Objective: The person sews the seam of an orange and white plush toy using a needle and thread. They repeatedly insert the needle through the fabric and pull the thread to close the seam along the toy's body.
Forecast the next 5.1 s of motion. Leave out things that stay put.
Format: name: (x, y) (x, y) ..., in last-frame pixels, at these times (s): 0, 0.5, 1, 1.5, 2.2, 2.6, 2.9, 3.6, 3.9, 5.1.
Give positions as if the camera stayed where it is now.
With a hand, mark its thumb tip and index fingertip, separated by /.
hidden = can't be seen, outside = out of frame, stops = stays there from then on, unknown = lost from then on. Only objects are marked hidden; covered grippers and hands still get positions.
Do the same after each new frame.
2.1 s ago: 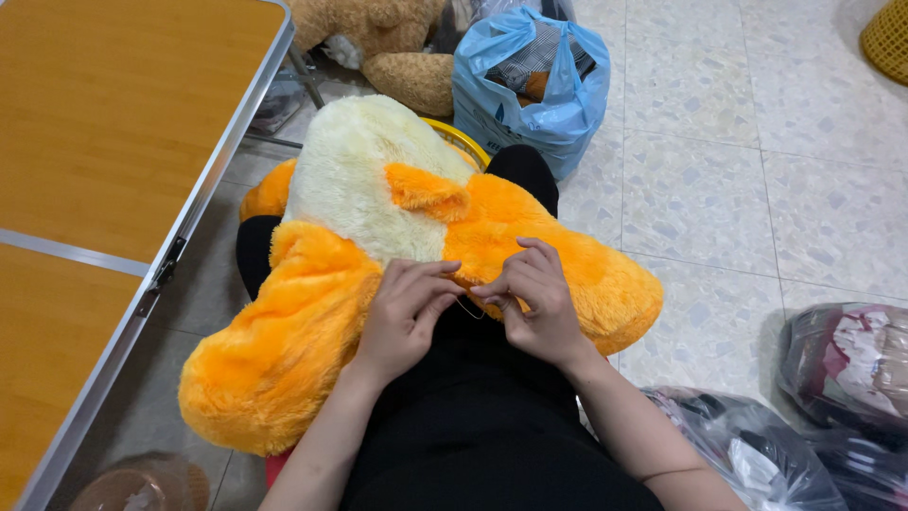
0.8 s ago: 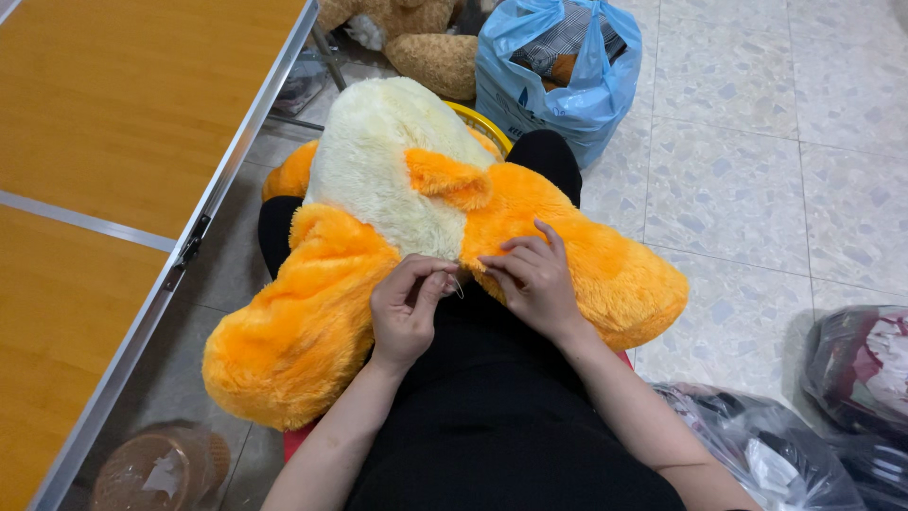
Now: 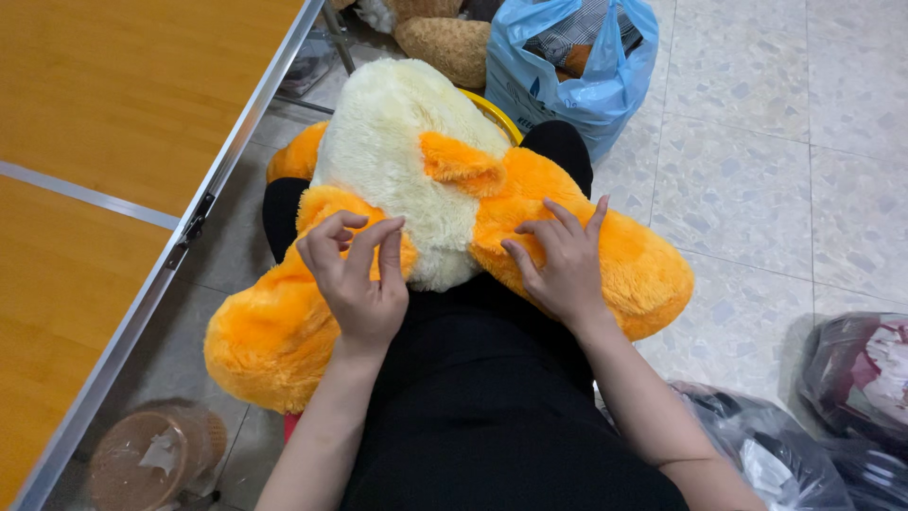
sewing needle with thread: (404, 223) (473, 257) (473, 259) (476, 257) (479, 254) (481, 255) (481, 257) (492, 241) (514, 258) (458, 281)
left hand: (399, 230)/(398, 222) (469, 259)/(466, 253) (471, 266)/(471, 259) (473, 265)/(474, 259) (475, 262)/(473, 255) (475, 261)/(472, 255) (472, 258)/(470, 243) (483, 266)/(487, 238) (500, 276)/(490, 257) (457, 295)/(461, 290)
right hand: (507, 242)/(523, 230) (503, 246)/(509, 241) (503, 246)/(508, 242) (503, 248)/(507, 243) (502, 248)/(506, 244) (496, 260)/(497, 255) (492, 265)/(491, 260) (501, 248)/(505, 243) (524, 255)/(524, 256) (570, 282)/(543, 285)

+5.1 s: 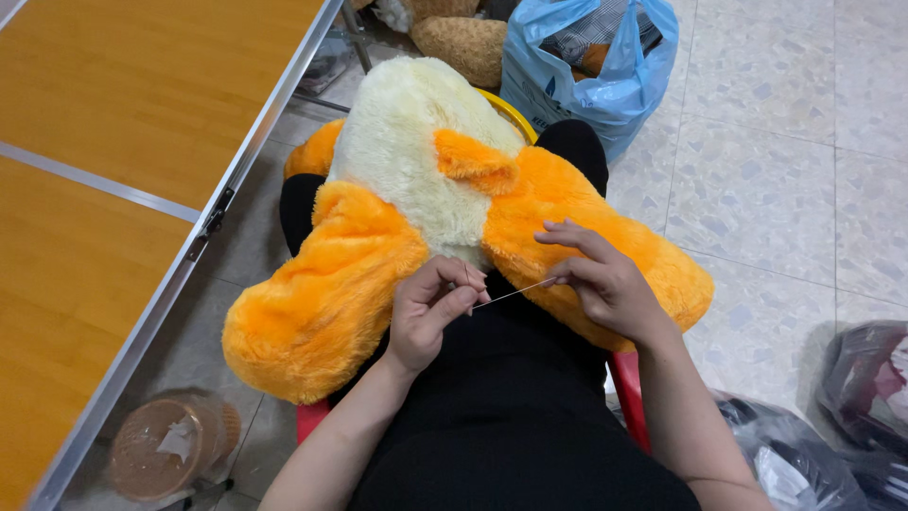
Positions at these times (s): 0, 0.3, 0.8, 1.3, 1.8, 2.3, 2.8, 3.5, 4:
sewing needle with thread: (470, 278) (469, 277) (482, 285) (508, 264) (505, 280) (500, 276) (502, 282) (496, 278) (499, 271)
left hand: (469, 292)/(473, 288) (468, 291)/(472, 285) (472, 287)/(475, 281) (499, 279)/(502, 261) (496, 286)/(498, 276) (493, 282)/(490, 277) (494, 290)/(491, 289) (489, 285)/(484, 288) (492, 278)/(491, 274)
right hand: (582, 282)/(555, 284) (576, 281)/(547, 275) (561, 252)/(549, 237) (526, 274)/(525, 262) (514, 278)/(524, 222) (517, 273)/(527, 266) (515, 285)/(520, 281) (510, 286)/(517, 283) (523, 269)/(527, 262)

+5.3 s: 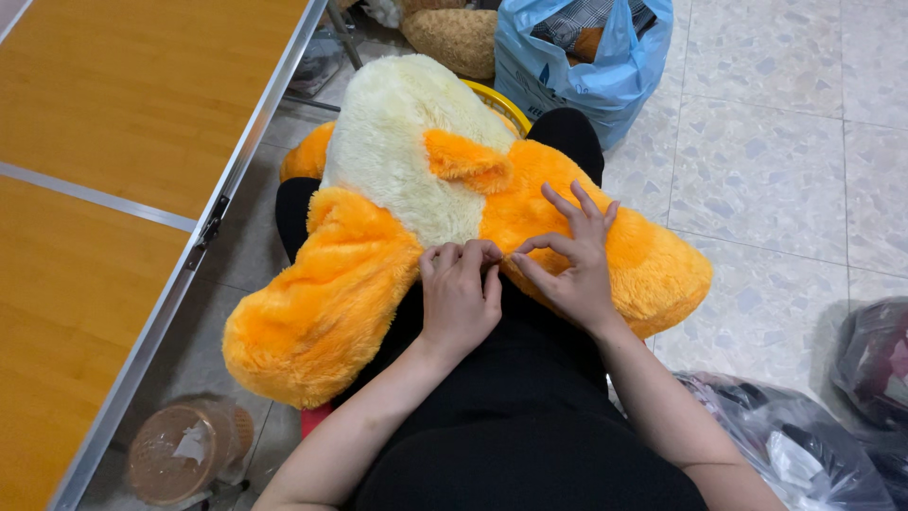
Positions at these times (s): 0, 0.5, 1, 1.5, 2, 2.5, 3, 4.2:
sewing needle with thread: (508, 257) (541, 289) (454, 277) (474, 274) (500, 256) (508, 276) (517, 274) (521, 258)
left hand: (495, 268)/(496, 252) (538, 304)/(539, 285) (439, 273)/(443, 263) (460, 271)/(464, 261) (491, 263)/(494, 252) (504, 278)/(499, 275) (513, 275)/(509, 275) (519, 261)/(514, 261)
right hand: (515, 260)/(524, 254) (543, 295)/(548, 286) (531, 293)/(522, 285) (577, 308)/(570, 301) (530, 285)/(524, 221) (525, 278)/(535, 223) (526, 281)/(535, 213) (521, 290)/(529, 227)

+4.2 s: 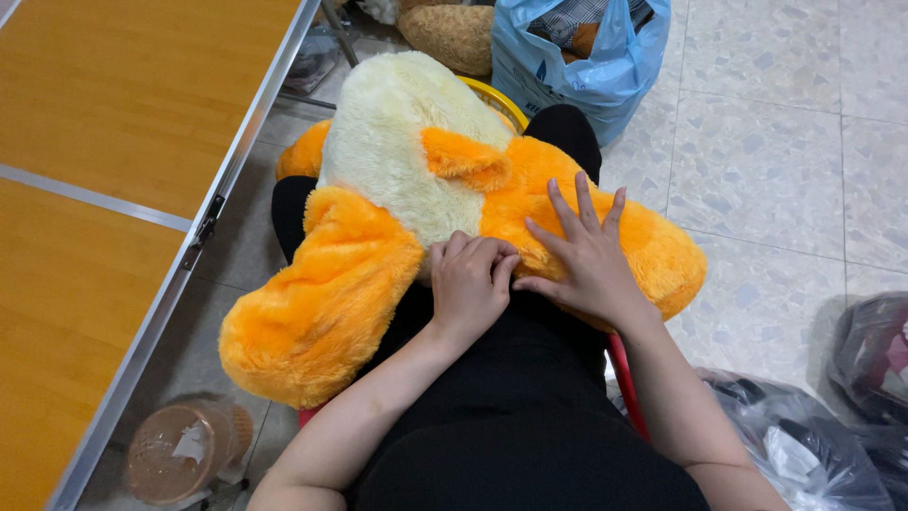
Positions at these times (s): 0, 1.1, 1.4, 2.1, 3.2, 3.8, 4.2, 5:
sewing needle with thread: (519, 255) (535, 253) (530, 256) (469, 249) (513, 252) (522, 264) stops
left hand: (517, 259)/(512, 258) (522, 263)/(520, 247) (520, 264)/(523, 251) (456, 248)/(463, 236) (506, 260)/(510, 249) (519, 271)/(513, 273) (516, 274)/(511, 277) (522, 268)/(516, 269)
right hand: (519, 288)/(527, 225) (546, 255)/(551, 252) (540, 260)/(534, 240) (572, 283)/(570, 291) (533, 282)/(535, 210) (532, 289)/(530, 212) (533, 284)/(530, 211) (539, 287)/(529, 212)

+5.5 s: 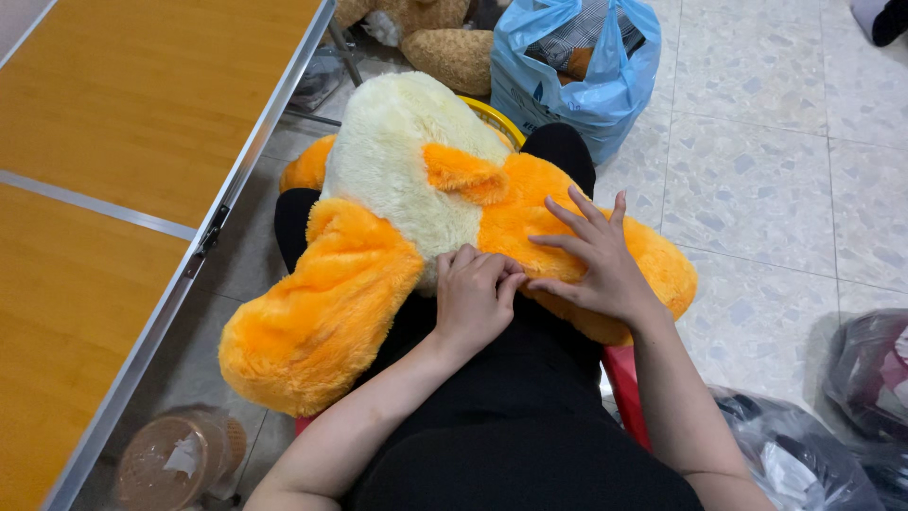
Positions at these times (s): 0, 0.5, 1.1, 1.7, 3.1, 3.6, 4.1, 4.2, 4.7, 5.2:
sewing needle with thread: (525, 277) (527, 275) (531, 270) (531, 257) (578, 237) (546, 284) (473, 260) (471, 252) (472, 262) (444, 258)
left hand: (521, 277)/(516, 277) (521, 276)/(516, 275) (526, 272)/(514, 265) (528, 274)/(524, 254) (503, 256)/(490, 224) (537, 295)/(537, 285) (468, 270)/(475, 258) (470, 262)/(476, 252) (460, 265)/(467, 254) (430, 262)/(437, 254)
right hand: (536, 286)/(534, 242) (532, 292)/(527, 256) (538, 278)/(529, 263) (539, 264)/(542, 262) (583, 230)/(577, 237) (549, 277)/(537, 271) (555, 284)/(541, 286) (564, 286)/(548, 287) (539, 290)/(524, 274) (503, 299)/(506, 230)

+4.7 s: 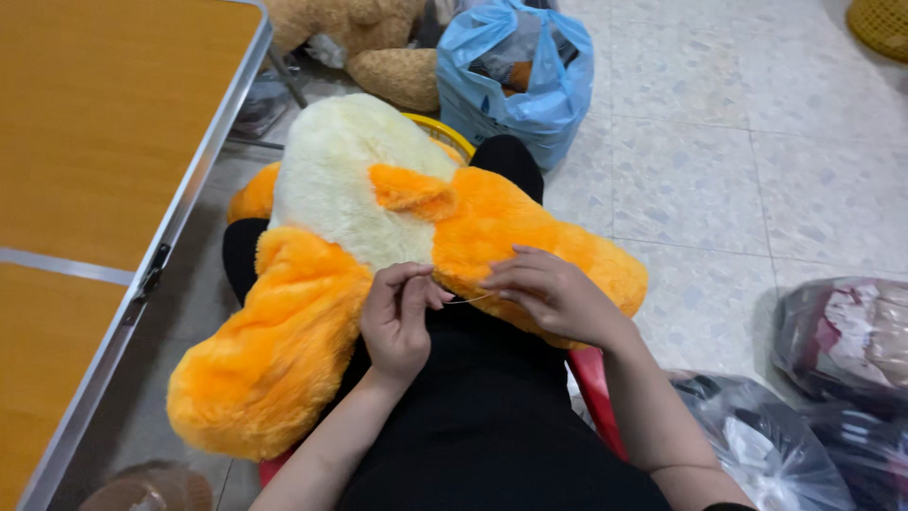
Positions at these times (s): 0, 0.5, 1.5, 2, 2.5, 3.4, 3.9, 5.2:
sewing needle with thread: (433, 277) (405, 276) (483, 293) (488, 291) (490, 293) (489, 289) (484, 277) (463, 248)
left hand: (421, 281)/(427, 270) (391, 282)/(398, 272) (480, 299)/(477, 294) (482, 301)/(480, 299) (485, 295)/(483, 294) (484, 291)/(480, 290) (484, 284)/(472, 275) (454, 253)/(456, 244)
right hand: (502, 298)/(486, 284) (469, 310)/(464, 242) (493, 299)/(496, 218) (496, 304)/(494, 220) (490, 303)/(494, 219) (498, 298)/(510, 282) (491, 275)/(496, 270) (514, 270)/(510, 279)

